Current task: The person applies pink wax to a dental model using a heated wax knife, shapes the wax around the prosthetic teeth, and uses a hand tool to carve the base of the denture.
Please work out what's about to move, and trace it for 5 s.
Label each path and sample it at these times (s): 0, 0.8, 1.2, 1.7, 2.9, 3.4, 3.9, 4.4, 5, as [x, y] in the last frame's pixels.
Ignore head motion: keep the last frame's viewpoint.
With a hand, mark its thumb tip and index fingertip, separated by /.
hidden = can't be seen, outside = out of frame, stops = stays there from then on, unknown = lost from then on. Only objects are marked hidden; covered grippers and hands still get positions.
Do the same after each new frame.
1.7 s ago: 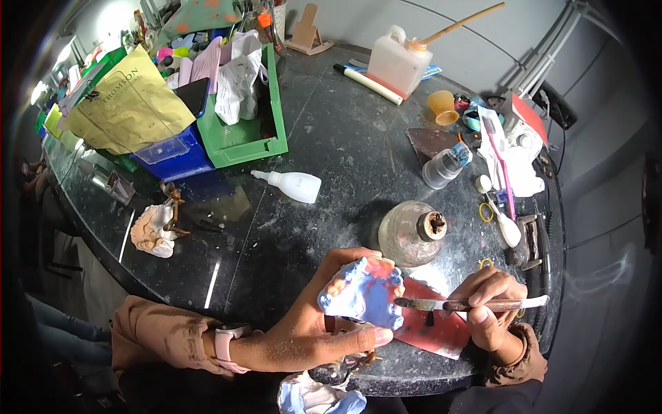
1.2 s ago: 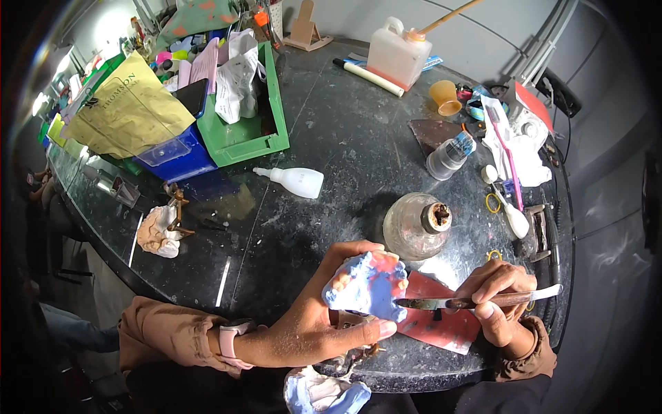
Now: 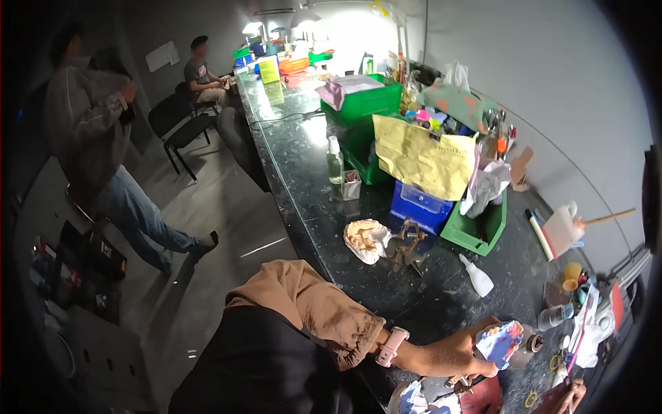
blue dental model on hinged articulator: [499, 346] [482, 370] [473, 371] [471, 375] [453, 377] [456, 383] [457, 413] [464, 409] [471, 413]
wax knife with wooden handle: [568, 398] outside outside outside outside outside outside outside outside
pink wax sheet: [482, 396] [493, 410] [478, 409] [479, 410] [466, 409] outside [467, 408] [480, 399] [486, 398]
left hand: [493, 370]/[508, 337] [474, 406]/[483, 394] [463, 404]/[474, 394] [461, 409]/[477, 397] [440, 409]/[459, 392] [446, 412]/[462, 392] outside/[460, 410] outside/[468, 409] outside/[477, 411]
right hand: [560, 393]/[563, 387] outside outside outside outside outside outside outside outside

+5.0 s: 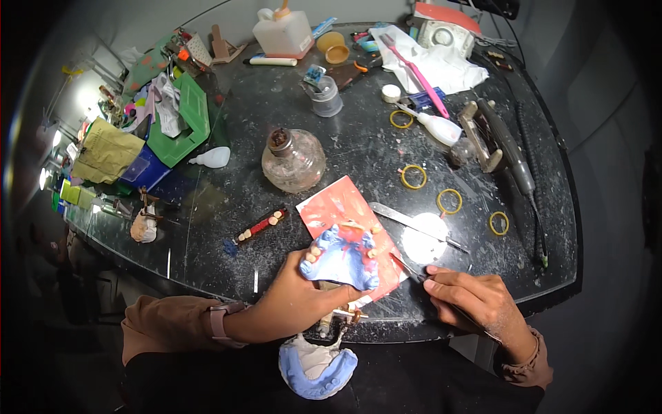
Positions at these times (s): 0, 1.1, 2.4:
pink wax sheet: [350, 228] [347, 244] [347, 240]
left hand: [357, 298]/[351, 251] [354, 294]/[367, 258] [369, 286]/[372, 231]

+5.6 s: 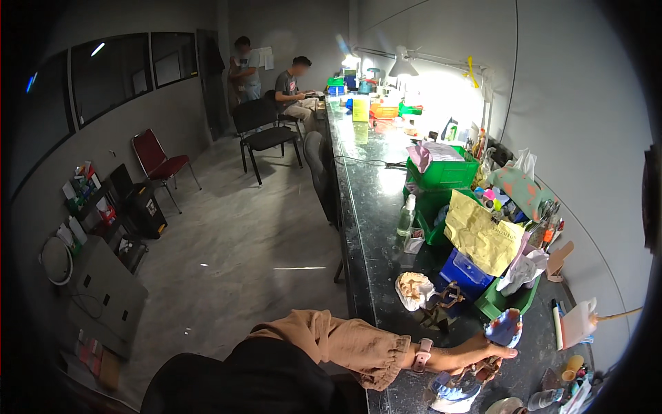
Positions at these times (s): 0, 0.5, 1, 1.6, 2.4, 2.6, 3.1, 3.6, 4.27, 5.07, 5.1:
blue dental model on hinged articulator: [504, 330] [506, 331] [504, 335] [495, 390] outside outside outside outside outside outside outside
left hand: [514, 349]/[496, 360] [510, 356]/[508, 346] [514, 362]/[510, 347] outside/[491, 408] outside/[485, 413] outside outside outside outside outside/[484, 411] outside/[484, 411]

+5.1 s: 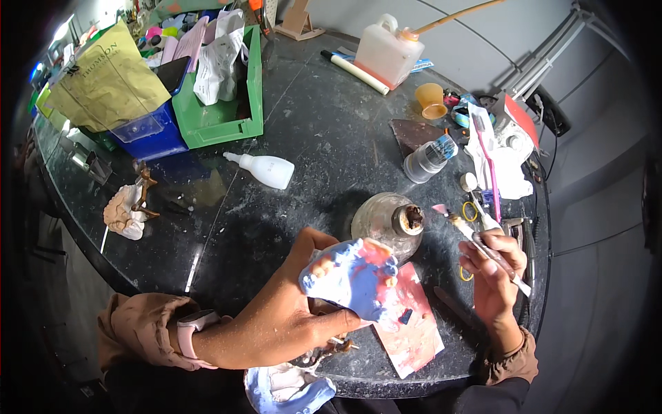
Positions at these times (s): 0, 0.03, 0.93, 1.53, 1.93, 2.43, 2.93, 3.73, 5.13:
wax knife with wooden handle: [488, 254] [484, 252] [455, 311] [459, 319] [464, 319] [458, 321] [463, 315] [464, 321] [469, 259]
left hand: [367, 319]/[350, 260] [367, 316]/[349, 259] [369, 313]/[347, 260] [367, 320]/[348, 266] [369, 330]/[355, 263] [371, 324]/[353, 264] [370, 334]/[355, 265] [364, 336]/[359, 273] [366, 325]/[355, 269]
right hand: [489, 270]/[487, 244] [484, 264]/[483, 238] [453, 321]/[449, 310] [452, 326]/[449, 321] [461, 328]/[456, 320] [458, 328]/[449, 319] [461, 324]/[454, 317] [464, 332]/[460, 323] [465, 279]/[464, 250]

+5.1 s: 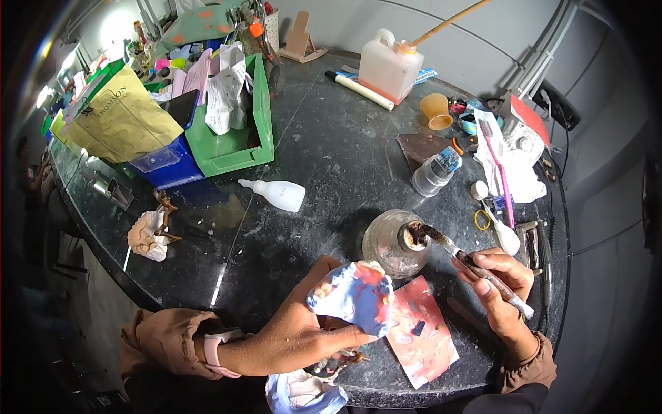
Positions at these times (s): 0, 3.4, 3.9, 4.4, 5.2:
blue dental model on hinged articulator: [353, 298] hidden hidden [367, 244] [353, 269]
left hand: [375, 337]/[365, 284] [361, 293]/[363, 282] [363, 288]/[364, 290] [378, 289]/[375, 302] [358, 304]/[342, 245]

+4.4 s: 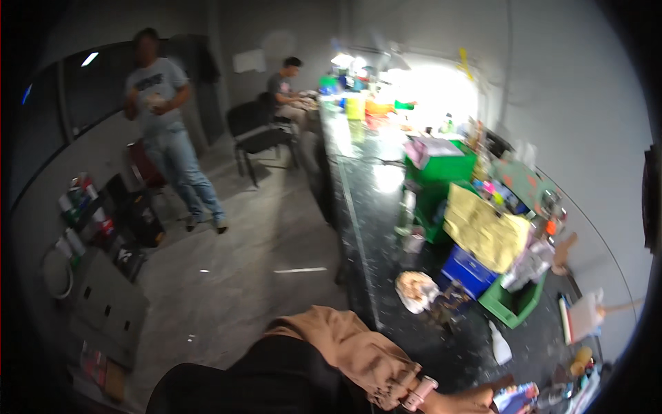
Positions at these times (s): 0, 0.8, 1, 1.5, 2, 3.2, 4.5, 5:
blue dental model on hinged articulator: [515, 400] [495, 407] [497, 410] outside outside outside outside [526, 377]
left hand: outside outside/[504, 393] outside/[509, 386] outside outside outside outside/[515, 402] [517, 402]/[531, 374]

